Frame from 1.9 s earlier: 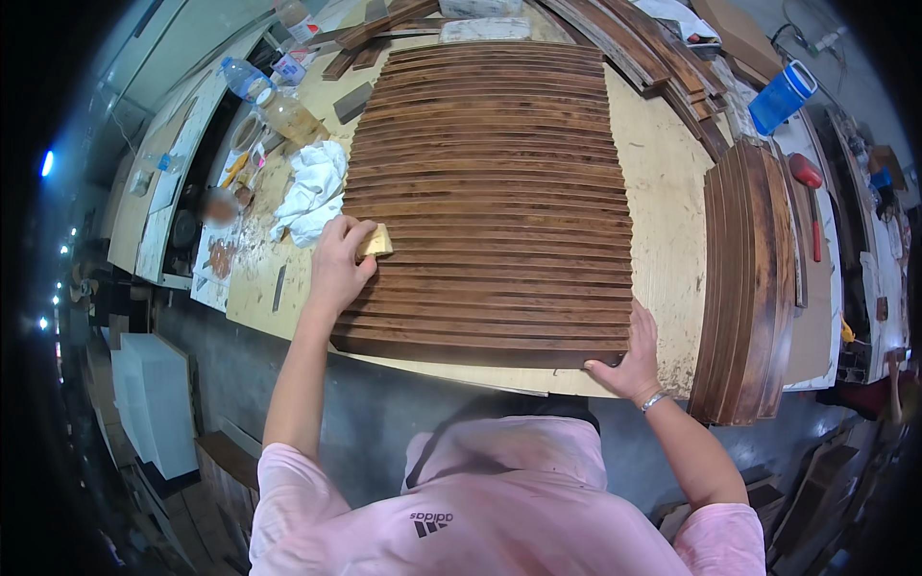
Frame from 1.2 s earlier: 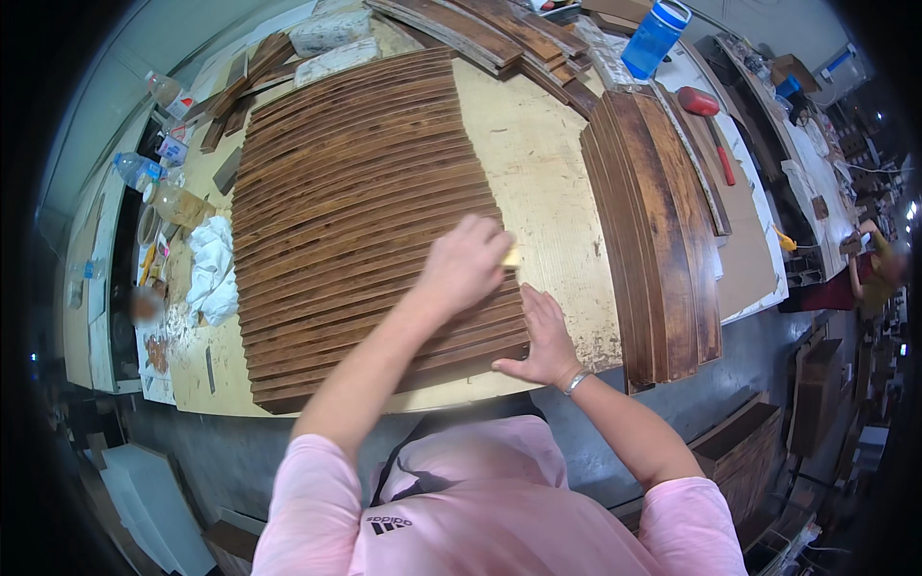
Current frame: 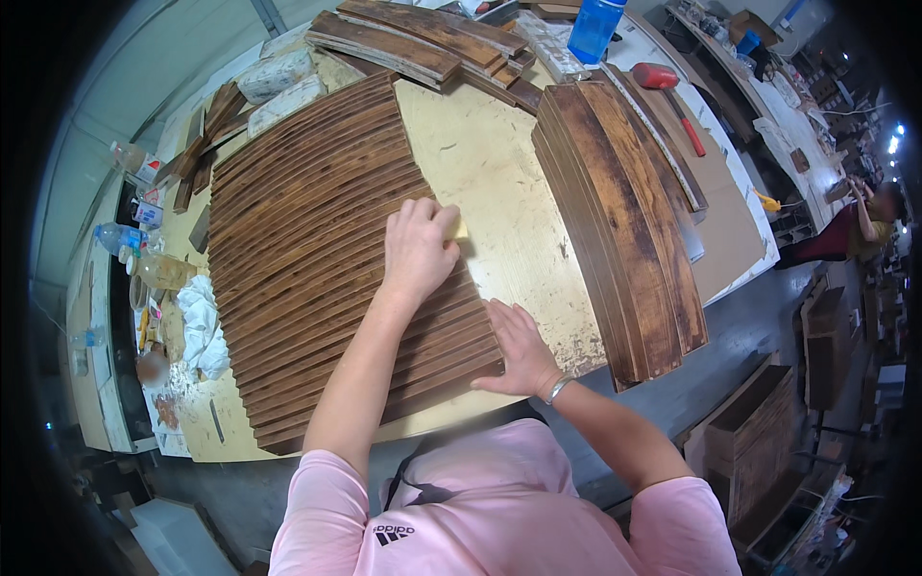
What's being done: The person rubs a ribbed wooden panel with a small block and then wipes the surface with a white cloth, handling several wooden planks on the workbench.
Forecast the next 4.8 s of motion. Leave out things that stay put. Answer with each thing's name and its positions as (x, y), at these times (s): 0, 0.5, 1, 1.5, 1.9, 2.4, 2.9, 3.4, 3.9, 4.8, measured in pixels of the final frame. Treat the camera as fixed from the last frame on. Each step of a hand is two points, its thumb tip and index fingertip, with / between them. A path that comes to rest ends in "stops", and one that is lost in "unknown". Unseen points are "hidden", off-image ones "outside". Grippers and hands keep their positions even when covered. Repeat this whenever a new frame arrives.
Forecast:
small yellow sanding block: (457, 228) (263, 308) (207, 329) (209, 291) (274, 311) (229, 335) (228, 353) (231, 363) (247, 368) (465, 260)
white cloth: (202, 327) (202, 327) (196, 310) (184, 339) stops
left hand: (447, 241)/(454, 215) (266, 317)/(252, 296) (200, 337)/(201, 325) (210, 299)/(201, 285) (275, 322)/(265, 298) (231, 344)/(220, 324) (229, 361)/(223, 339) (234, 373)/(229, 352) (239, 383)/(237, 359) (461, 274)/(463, 254)
right hand: (476, 383)/(491, 302) (482, 380)/(493, 303) (497, 375)/(505, 300) (504, 378)/(512, 305) unknown

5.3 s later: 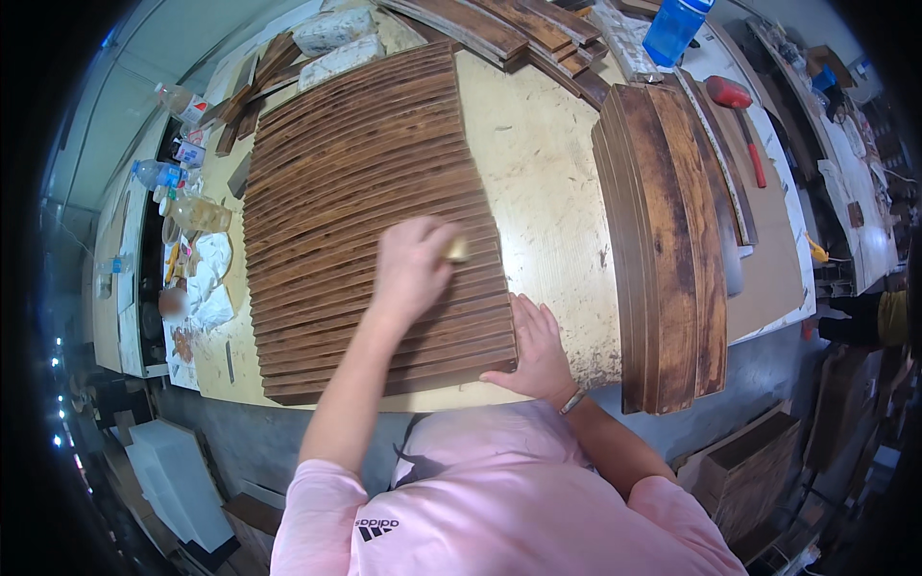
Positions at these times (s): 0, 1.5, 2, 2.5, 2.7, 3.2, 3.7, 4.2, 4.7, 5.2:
small yellow sanding block: (455, 249) (413, 168) (472, 173) (452, 158) (389, 180) (333, 194) (429, 165) (262, 223) (296, 223) (365, 198)
left hand: (435, 259)/(451, 230) (404, 182)/(416, 159) (450, 182)/(471, 157) (437, 168)/(453, 144) (379, 187)/(392, 165) (319, 208)/(331, 180) (411, 171)/(430, 154) (258, 234)/(257, 212) (291, 237)/(288, 212) (356, 208)/(361, 185)
right hand: (484, 378)/(516, 297) (504, 227)/(497, 204) (496, 236)/(487, 214) (499, 212)/(489, 186) (503, 213)/(489, 190) (506, 217)/(491, 192) stops

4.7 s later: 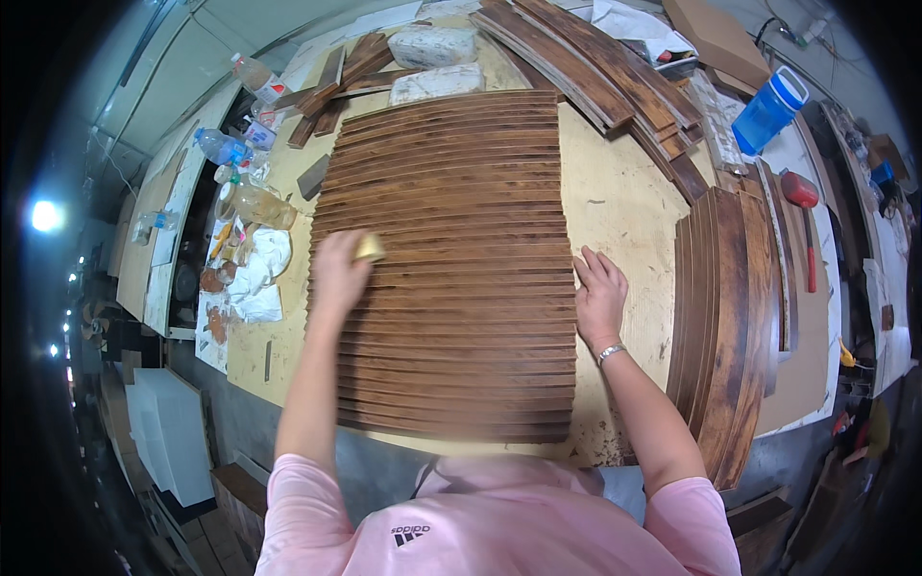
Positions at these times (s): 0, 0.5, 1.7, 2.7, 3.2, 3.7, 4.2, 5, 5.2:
small yellow sanding block: (369, 248) (448, 241) (364, 238) (356, 247) (292, 286) (412, 212) (533, 191) (435, 196) (517, 161)
left hand: (361, 260)/(362, 234) (436, 249)/(446, 228) (352, 245)/(363, 220) (306, 264)/(315, 243) (292, 291)/(299, 271) (399, 224)/(413, 200) (516, 195)/(536, 179) (436, 194)/(447, 181) (508, 161)/(523, 150)
right hand: (587, 287)/(576, 260) (586, 285)/(577, 259) (375, 523)/(379, 518) (619, 274)/(625, 248) (608, 277)/(614, 248) (605, 281)/(613, 251) (595, 283)/(607, 254) stops

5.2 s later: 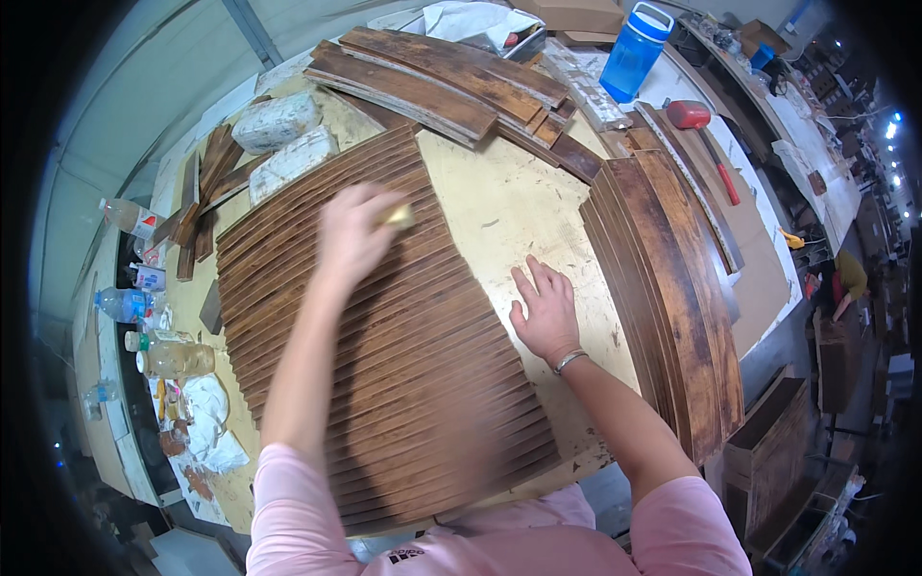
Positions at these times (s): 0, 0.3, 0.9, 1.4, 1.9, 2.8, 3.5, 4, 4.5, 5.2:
small yellow sanding block: (399, 216) (351, 252) (375, 221) (320, 250) (427, 217) (457, 209) (351, 244) (410, 197) (367, 198) (378, 195)
left hand: (390, 221)/(401, 202) (339, 257)/(350, 239) (373, 213)/(383, 203) (307, 259)/(315, 240) (401, 220)/(420, 202) (436, 205)/(456, 189) (333, 254)/(346, 230) (380, 206)/(400, 187) (354, 211)/(364, 189) (363, 207)/(383, 188)
right hand: (519, 303)/(520, 271) (522, 304)/(522, 271) (495, 284)/(474, 253) stops

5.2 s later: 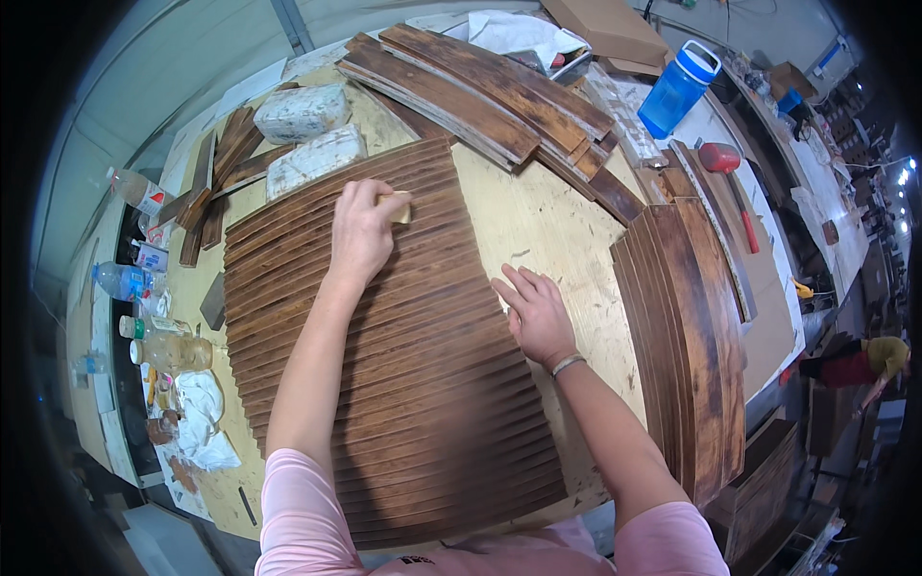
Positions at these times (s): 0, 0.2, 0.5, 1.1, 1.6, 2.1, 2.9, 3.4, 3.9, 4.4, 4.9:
small yellow sanding block: (401, 210) (391, 214) (385, 235) (310, 280) (389, 314) (480, 319) (478, 323) (480, 412) (448, 419) (423, 427) (374, 416)
left hand: (383, 221)/(407, 203) (378, 220)/(405, 201) (374, 227)/(390, 224) (301, 277)/(321, 264) (369, 309)/(395, 299) (445, 324)/(472, 307) (453, 329)/(473, 311) (449, 424)/(472, 408) (433, 433)/(449, 420) (406, 443)/(422, 432) (339, 426)/(352, 415)

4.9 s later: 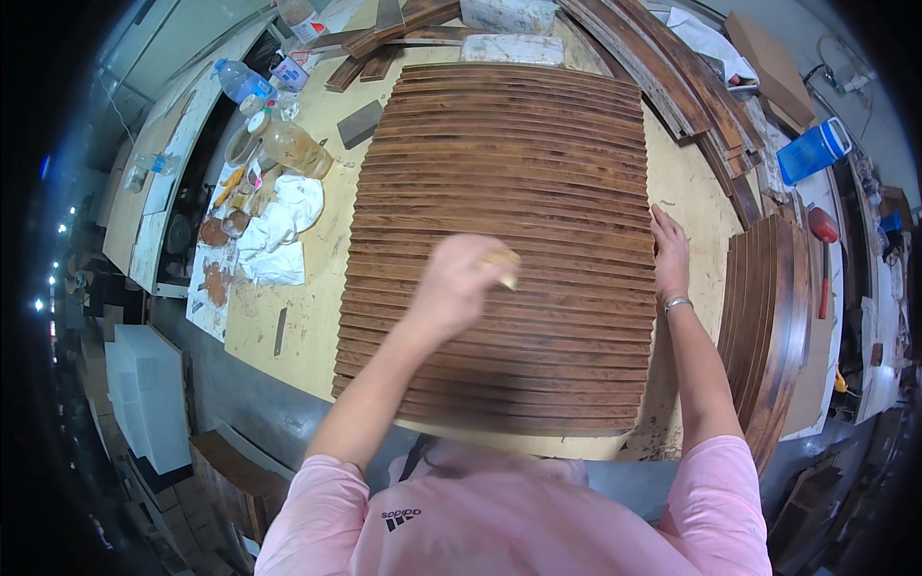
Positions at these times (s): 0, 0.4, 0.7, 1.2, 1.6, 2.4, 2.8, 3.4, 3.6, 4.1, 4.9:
small yellow sanding block: (503, 271) (469, 207) (658, 236) (356, 192) (593, 212) (385, 161) (419, 186) (336, 198) (386, 204) (569, 227) (541, 86)
left hand: (459, 268)/(484, 260) (452, 216)/(470, 202) (637, 243)/(659, 240) (359, 202)/(362, 180) (575, 218)/(586, 203) (392, 178)/(388, 157) (402, 195)/(405, 172) (333, 205)/(344, 190) (353, 211)/(368, 196) (546, 236)/(554, 213) (546, 99)/(551, 83)

